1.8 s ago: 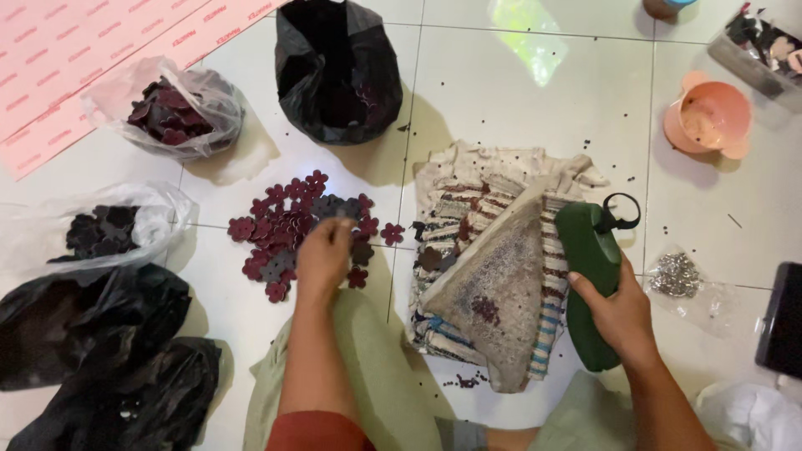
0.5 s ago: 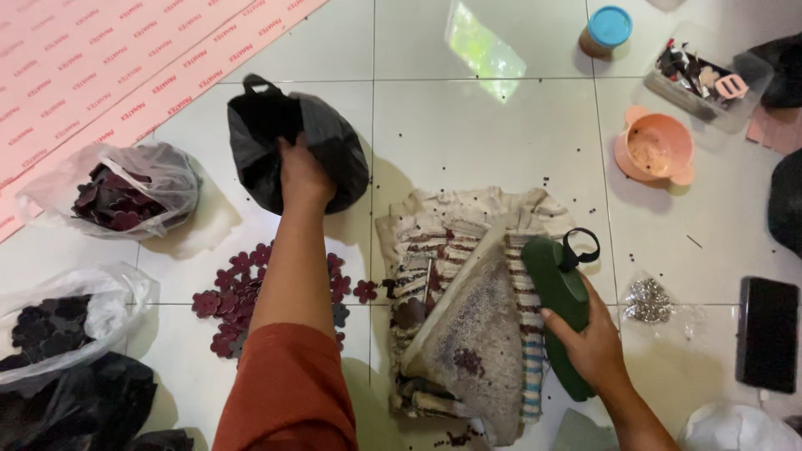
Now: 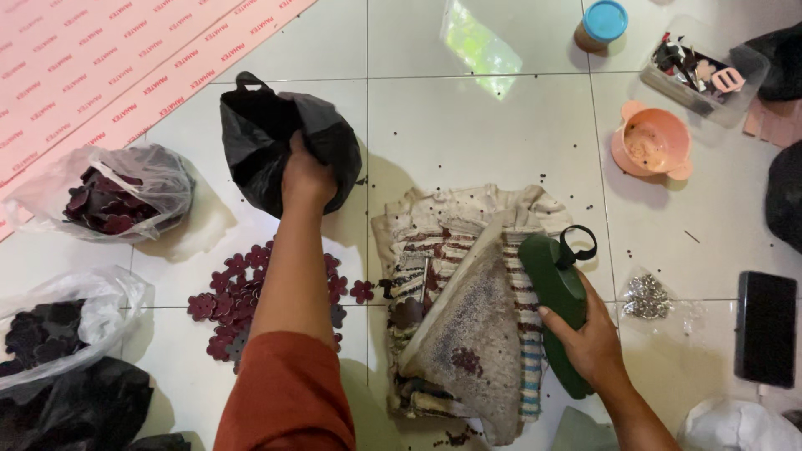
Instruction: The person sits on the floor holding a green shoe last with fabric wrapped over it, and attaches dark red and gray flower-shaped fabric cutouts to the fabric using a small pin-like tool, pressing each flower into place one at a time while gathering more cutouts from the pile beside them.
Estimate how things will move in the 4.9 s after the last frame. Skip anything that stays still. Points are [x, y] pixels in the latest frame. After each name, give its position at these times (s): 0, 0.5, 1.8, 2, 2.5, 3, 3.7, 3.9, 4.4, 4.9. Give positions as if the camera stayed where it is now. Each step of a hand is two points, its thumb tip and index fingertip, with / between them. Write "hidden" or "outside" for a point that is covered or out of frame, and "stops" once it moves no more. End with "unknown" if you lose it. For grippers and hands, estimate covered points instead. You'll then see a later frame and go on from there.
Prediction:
green shoe last with black strap: [556, 308] [554, 310] [548, 306] [548, 306] [548, 306] [548, 306] [548, 305] [548, 305] [549, 305] [541, 303]
thin metal punch tool: [425, 277] [425, 277] [425, 277] [425, 277] hidden hidden hidden hidden [419, 274] [417, 220]
handful of red and gray flower cutouts: hidden [309, 154] [429, 234] stops
dark red flower cutout with gray back: hidden hidden hidden hidden [444, 259] [474, 277] stops
left hand: [335, 157]/[292, 120] [322, 153]/[288, 139] [396, 231]/[384, 207] [410, 245]/[403, 228] [437, 264]/[427, 258] [453, 272]/[449, 256] [458, 271]/[455, 262] [457, 270]/[456, 260] [412, 265]/[401, 264] [424, 229]/[415, 226]
right hand: [543, 311]/[572, 268] [544, 312]/[577, 270] [534, 312]/[571, 264] [534, 312]/[571, 265] [533, 314]/[571, 265] [532, 312]/[571, 264] [532, 313]/[571, 263] [532, 313]/[572, 264] [533, 314]/[571, 263] [522, 313]/[563, 264]

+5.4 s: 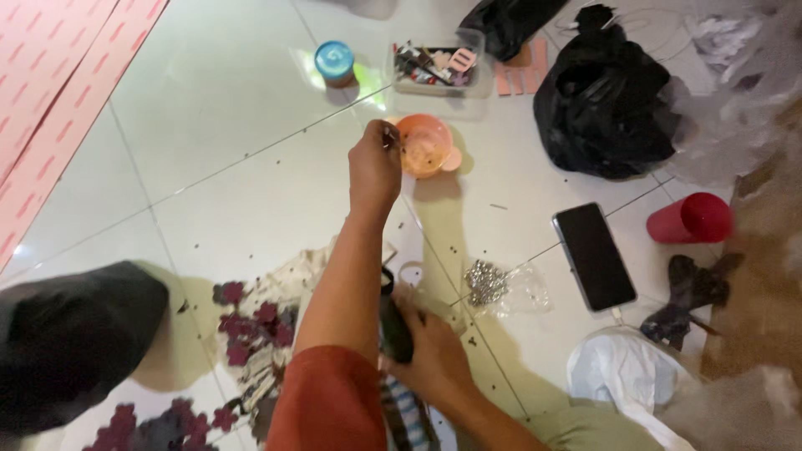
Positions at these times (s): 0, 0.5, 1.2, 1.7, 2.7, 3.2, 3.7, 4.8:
green shoe last with black strap: [393, 328] [401, 341] [400, 337] [394, 323] [414, 324] [414, 326] [411, 329] [410, 331]
thin metal punch tool: [390, 138] [403, 145] [401, 146] [293, 185] [245, 381] [267, 357] [234, 364] [298, 345]
left hand: [394, 137]/[394, 133] [405, 147]/[405, 142] [402, 151]/[400, 141] [282, 183]/[275, 171] [250, 370]/[243, 363] [276, 359]/[271, 349] [245, 365]/[237, 357] [304, 358]/[295, 345]
right hand: [383, 362]/[402, 291] [378, 361]/[402, 297] [379, 363]/[400, 296] [385, 361]/[402, 292] [401, 346]/[415, 277] [402, 346]/[417, 277] [401, 348]/[413, 278] [400, 353]/[413, 281]

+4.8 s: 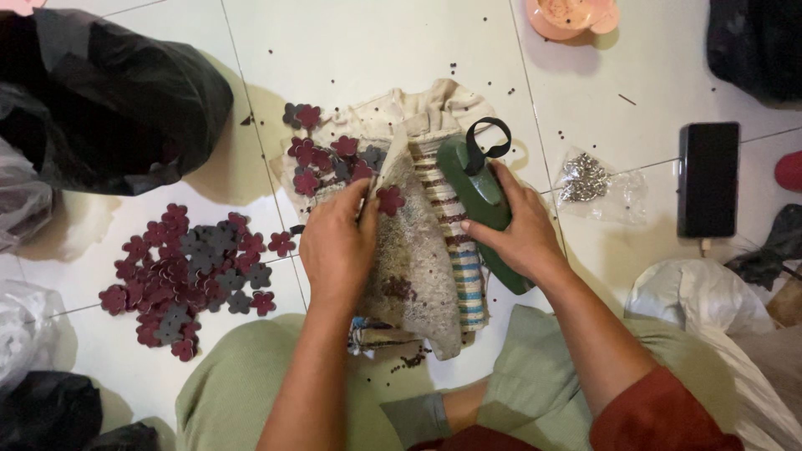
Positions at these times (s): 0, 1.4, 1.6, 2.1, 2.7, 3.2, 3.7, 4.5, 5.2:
green shoe last with black strap: [481, 210] [482, 209] [482, 209] [482, 207] [482, 208] [488, 205] [445, 237] [455, 233] [475, 233]
thin metal punch tool: [368, 190] [360, 199] [368, 200] [369, 201] [383, 208] [409, 208] hidden hidden [410, 190]
left hand: [373, 204]/[365, 189] [365, 197]/[363, 185] [374, 200]/[372, 191] [378, 200]/[375, 193] [393, 214]/[394, 199] [408, 211]/[409, 202] [414, 214]/[417, 199] [420, 215]/[422, 193] [413, 202]/[408, 183]
right hand: [466, 229]/[498, 160] [466, 232]/[498, 163] [465, 231]/[498, 161] [466, 231]/[498, 162] [465, 236]/[499, 164] [476, 229]/[511, 160] [439, 273]/[464, 191] [451, 269]/[477, 191] [466, 256]/[509, 185]

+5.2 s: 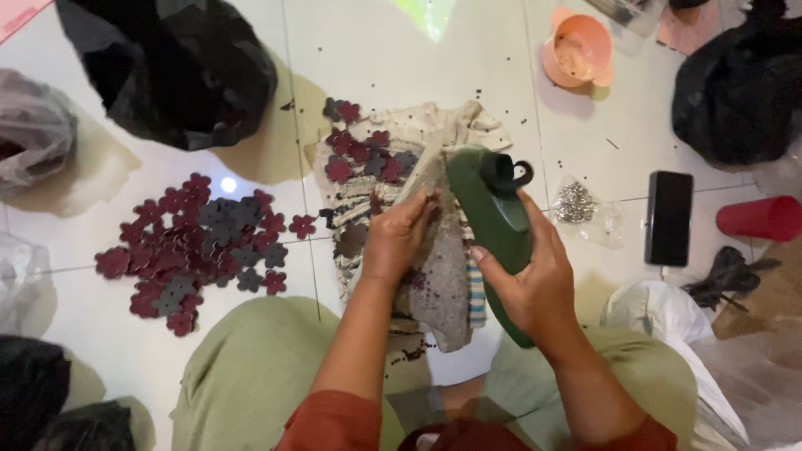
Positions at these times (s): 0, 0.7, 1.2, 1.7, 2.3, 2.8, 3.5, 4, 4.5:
green shoe last with black strap: [495, 236] [491, 251] [502, 235] [496, 235] [492, 235] [491, 237] [490, 240] [492, 241] [468, 237]
thin metal punch tool: [430, 195] [410, 194] [352, 194] [310, 180] [394, 201] [386, 178] [397, 191] [419, 208] hidden
dark red flower cutout with gray back: hidden [429, 208] [359, 206] [286, 203] stops
dark red flower cutout with gray back: [338, 168] [338, 168] [338, 168] [334, 168] [424, 207] stops
left hand: [431, 207]/[429, 189] [412, 203]/[409, 187] [369, 201]/[354, 194] [328, 179]/[314, 185] [415, 209]/[401, 212] [394, 188]/[392, 171] [402, 196]/[402, 184] [421, 216]/[425, 202] [425, 229]/[432, 208]
right hand: [485, 255]/[529, 197] [482, 258]/[501, 225] [490, 235]/[510, 207] [484, 236]/[504, 206] [481, 241]/[509, 206] [478, 243]/[511, 206] [479, 247]/[509, 205] [483, 254]/[513, 209] [469, 274]/[507, 204]

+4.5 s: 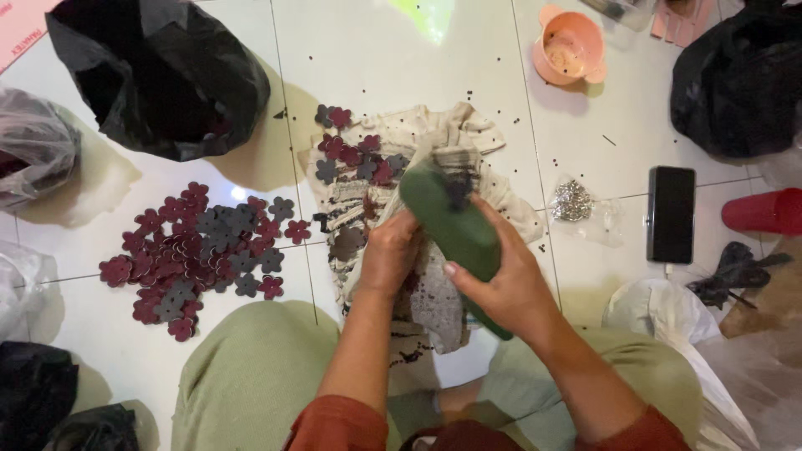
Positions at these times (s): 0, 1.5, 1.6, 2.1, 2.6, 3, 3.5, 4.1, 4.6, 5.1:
green shoe last with black strap: [457, 238] [492, 244] [481, 249] [466, 244] [461, 246] [493, 238] [489, 234] stops
thin metal punch tool: hidden [423, 195] [423, 195] [412, 196] [387, 191] [407, 212] [318, 197] [309, 177] [399, 209] [370, 193]
dark red flower cutout with gray back: [326, 170] [326, 170] [326, 170] [326, 170] [326, 170] [326, 170] [326, 170] [322, 173] [410, 208] [407, 212]
left hand: [421, 231]/[426, 210] [424, 210]/[421, 189] [423, 209]/[420, 190] [416, 205]/[416, 190] [385, 196]/[389, 183] [412, 216]/[406, 197] [333, 198]/[320, 196] [326, 178]/[305, 171] [402, 217]/[396, 204] [375, 197]/[375, 186]
right hand: [460, 275]/[495, 204] [477, 262]/[511, 208] [468, 269]/[504, 216] [461, 281]/[487, 219] [457, 283]/[486, 222] [482, 248]/[511, 206] [477, 238]/[499, 200] [475, 240]/[497, 201] stops

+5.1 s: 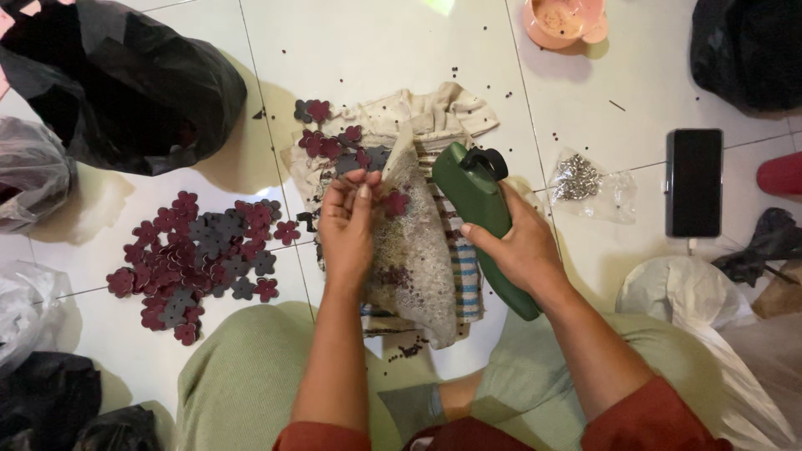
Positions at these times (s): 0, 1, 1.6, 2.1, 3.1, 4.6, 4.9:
green shoe last with black strap: [481, 222] [481, 223] [647, 234] [531, 191] [478, 216] [483, 225] [482, 222]
thin metal punch tool: [358, 185] [384, 194] [403, 194] [415, 191] [412, 183] [374, 193] [284, 190]
left hand: [364, 189]/[363, 178] [394, 202]/[398, 195] [405, 203]/[406, 188] [412, 204]/[411, 184] [412, 194]/[409, 174] [384, 198]/[372, 194] [308, 196]/[283, 186]
right hand: [467, 232]/[494, 182] [468, 236]/[501, 186] [538, 341]/[569, 213] [504, 256]/[535, 174] [466, 242]/[495, 182] [470, 231]/[502, 175] [470, 230]/[501, 174]

